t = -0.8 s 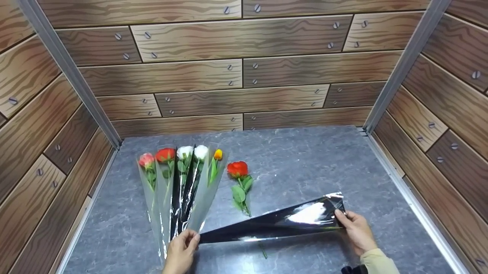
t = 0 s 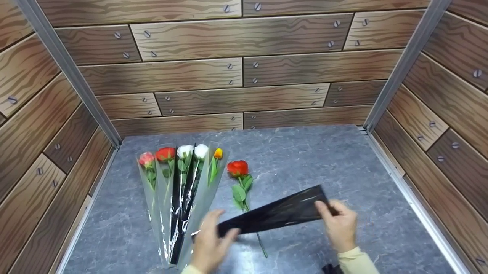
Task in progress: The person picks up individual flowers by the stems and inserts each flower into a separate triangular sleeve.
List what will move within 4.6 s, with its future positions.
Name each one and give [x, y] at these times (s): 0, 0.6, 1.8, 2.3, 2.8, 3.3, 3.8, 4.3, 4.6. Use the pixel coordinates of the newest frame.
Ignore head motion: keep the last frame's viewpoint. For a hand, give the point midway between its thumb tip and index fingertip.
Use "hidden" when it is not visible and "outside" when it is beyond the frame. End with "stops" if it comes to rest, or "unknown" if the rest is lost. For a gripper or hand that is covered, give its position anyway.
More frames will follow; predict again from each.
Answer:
black triangular flower sleeve: [267, 217] [252, 231] [244, 228] [228, 218] [213, 209] [215, 212] [218, 215] [223, 218] [225, 219]
red rose with leafy stem: [244, 199] [244, 199] [244, 199] [244, 199] [244, 199] [252, 206] [268, 202] [270, 204] [272, 205]
left hand: [238, 219] [259, 230] [244, 224] [227, 213] [211, 207] [213, 211] [217, 213] [223, 216] [224, 217]
right hand: [323, 207] [311, 213] [301, 208] [296, 200] [265, 213] [270, 219] [280, 213] stops

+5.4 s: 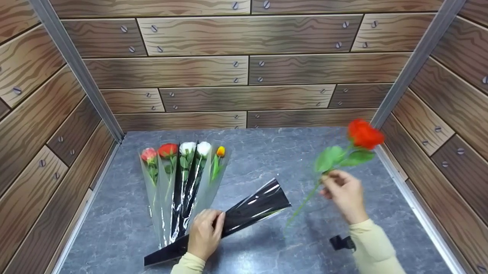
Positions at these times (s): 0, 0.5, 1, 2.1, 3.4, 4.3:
black triangular flower sleeve: [233, 221] [233, 223] [244, 218] [245, 213] [251, 216] [249, 217]
red rose with leafy stem: [329, 167] [356, 158] [329, 169] [299, 179] [262, 204] [259, 209]
left hand: [231, 216] [233, 217] [239, 214] [241, 213] [249, 213] [251, 212]
right hand: [326, 179] [347, 166] [319, 176] [306, 185] [306, 180] [300, 185]

